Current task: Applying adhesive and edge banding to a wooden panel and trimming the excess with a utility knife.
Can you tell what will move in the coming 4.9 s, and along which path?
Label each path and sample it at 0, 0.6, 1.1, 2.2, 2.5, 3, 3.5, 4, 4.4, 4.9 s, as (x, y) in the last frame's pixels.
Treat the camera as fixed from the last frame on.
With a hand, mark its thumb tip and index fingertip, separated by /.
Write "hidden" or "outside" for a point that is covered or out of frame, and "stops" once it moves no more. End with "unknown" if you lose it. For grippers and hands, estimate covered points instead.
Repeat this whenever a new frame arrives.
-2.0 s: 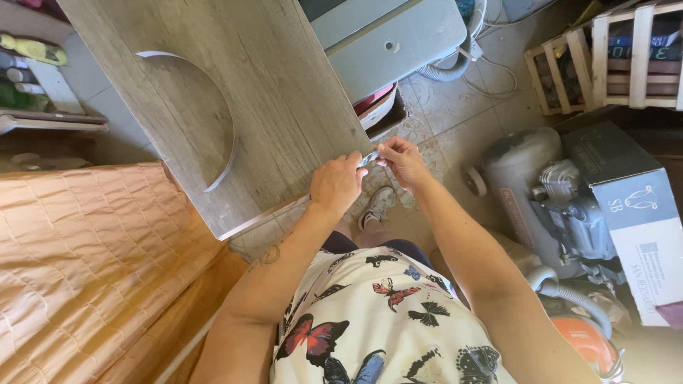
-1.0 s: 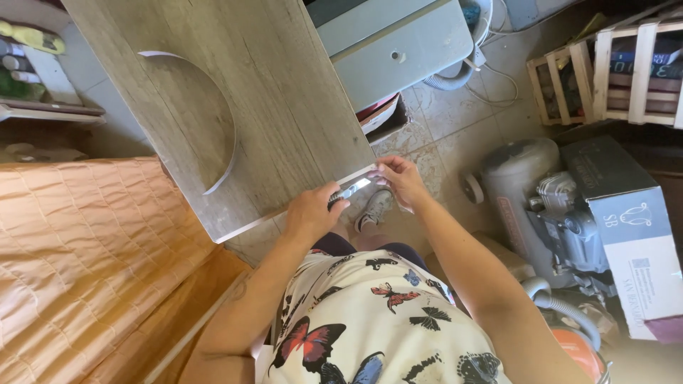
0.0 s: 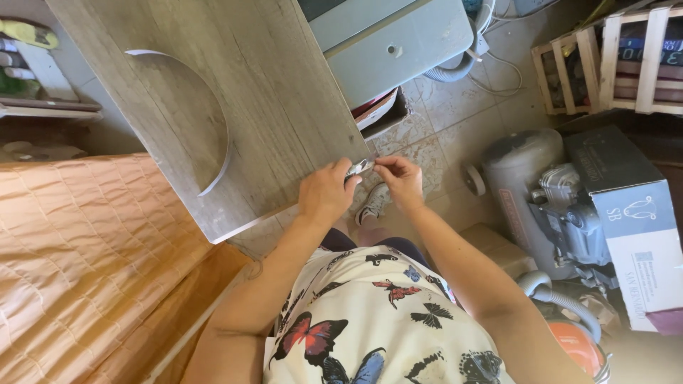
white and black utility knife: (350, 172) (358, 168) (360, 168) (358, 172) (362, 168) (360, 170) (356, 200) (336, 207) (334, 212) (313, 183)
left hand: (356, 179)/(348, 173) (360, 177)/(353, 172) (360, 176)/(356, 171) (360, 181)/(353, 178) (363, 181)/(354, 178) (364, 181)/(355, 178) (357, 207)/(350, 202) (339, 217)/(331, 211) (339, 224)/(330, 215) (320, 191)/(307, 185)
right hand: (373, 166)/(376, 158) (378, 148)/(373, 155) (378, 148)/(374, 155) (389, 150)/(373, 155) (374, 150)/(372, 157) (374, 151)/(373, 157) (371, 161)/(371, 160) (378, 163)/(373, 161) (370, 164)/(376, 165) (368, 163)/(370, 155)

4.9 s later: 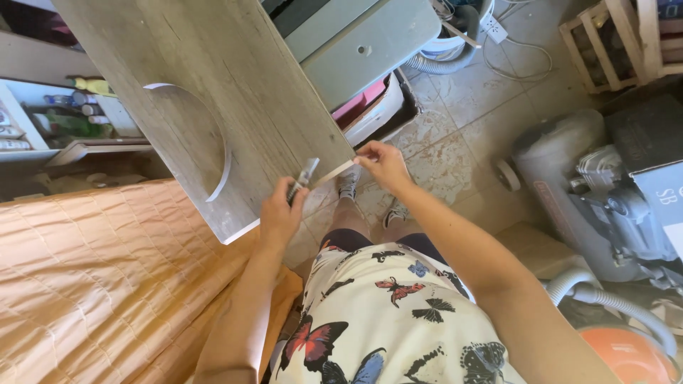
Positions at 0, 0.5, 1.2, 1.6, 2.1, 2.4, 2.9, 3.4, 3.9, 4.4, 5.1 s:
white and black utility knife: (299, 182) (297, 126) (289, 127) stops
wood-grain edge banding strip: (217, 118) (217, 118) (202, 112) (215, 167) (335, 216) (329, 206) (292, 203) (294, 203) (294, 202) (298, 199) (339, 167)
left hand: (305, 189)/(295, 185) (304, 131)/(293, 124) (216, 150)/(202, 144) (220, 166)/(223, 160) (306, 231)/(310, 227) (290, 248)/(286, 243) (243, 240)/(234, 239) (237, 238)/(228, 239) (236, 239)/(224, 244) (236, 241)/(217, 245) (349, 167)/(352, 160)
right hand: (355, 161)/(357, 153) (355, 162)/(357, 153) (361, 154)/(355, 153) (372, 152)/(366, 150) (387, 166)/(387, 162) (368, 173)/(375, 161) (355, 162)/(362, 161) (354, 161)/(363, 158) (356, 160)/(365, 155) (361, 157)/(371, 156) (342, 164)/(347, 166)

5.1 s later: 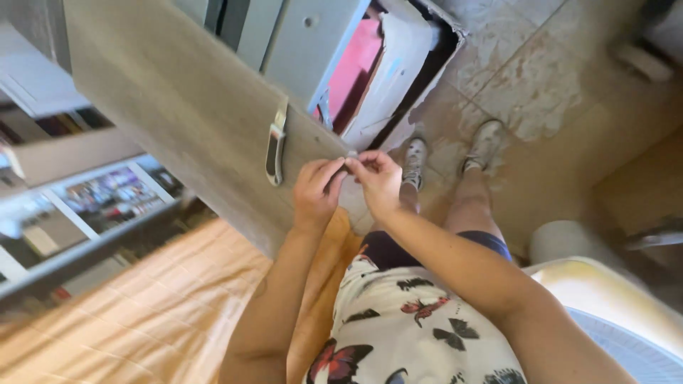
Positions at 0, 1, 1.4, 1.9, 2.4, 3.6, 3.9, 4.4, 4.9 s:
wood-grain edge banding strip: (344, 166) (330, 212) (330, 212) (333, 211) (337, 209) (346, 198) (346, 193) stops
right hand: (349, 160)/(358, 159) (339, 162)/(346, 162) (337, 163)/(343, 162) (341, 164)/(340, 156) (335, 166)/(334, 159) stops

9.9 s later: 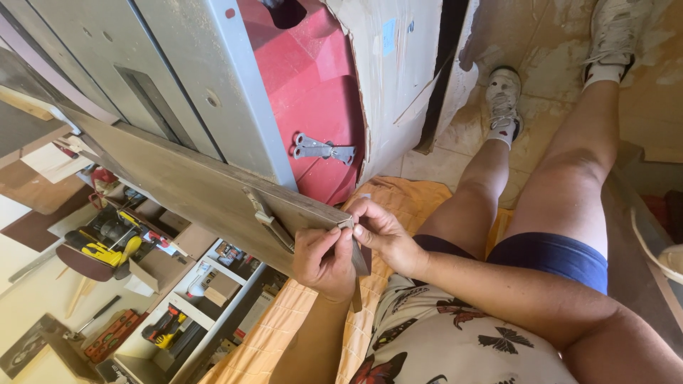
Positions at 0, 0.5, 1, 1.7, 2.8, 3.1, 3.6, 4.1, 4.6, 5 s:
wood-grain edge banding strip: (362, 261) (362, 261) (362, 257) (362, 257) (350, 254) (348, 260) (352, 256) (365, 250) (375, 276) (388, 242)
left hand: (349, 225)/(339, 229) (353, 230)/(340, 230) (353, 227)/(341, 230) (348, 222)/(340, 226) (348, 221)/(337, 224) (348, 229)/(337, 225) (389, 283)/(360, 266) (403, 259)/(383, 238) (382, 326)/(393, 323) (387, 294)/(388, 288)
right hand: (351, 226)/(351, 225) (353, 225)/(352, 225) (352, 224)/(349, 224) (353, 228)/(355, 217) (342, 218)/(334, 219) (343, 220)/(338, 215) (350, 219)/(347, 221) (354, 215)/(350, 211) (371, 202)/(370, 196) (386, 171)/(386, 166)

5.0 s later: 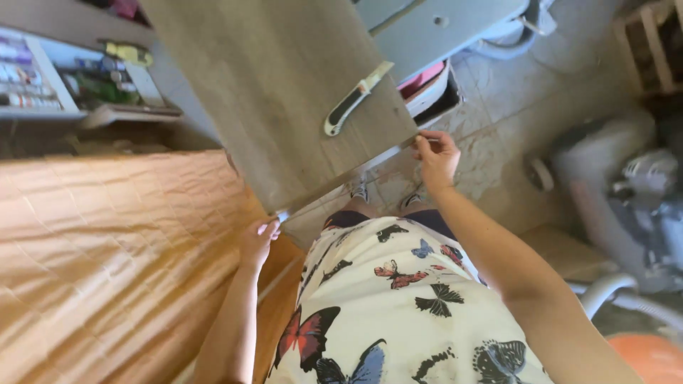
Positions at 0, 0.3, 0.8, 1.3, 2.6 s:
wood-grain edge banding strip: (347, 178) (342, 180) (340, 177) (336, 177) (312, 147)
left hand: (276, 222)/(275, 220) (281, 215)/(280, 217) (285, 212)/(282, 214) (281, 211)/(277, 212) (241, 179)/(237, 177)
right hand: (417, 137)/(420, 134) (426, 134)/(431, 130) (433, 128)/(436, 125) (432, 127)/(436, 124) (427, 108)/(429, 104)

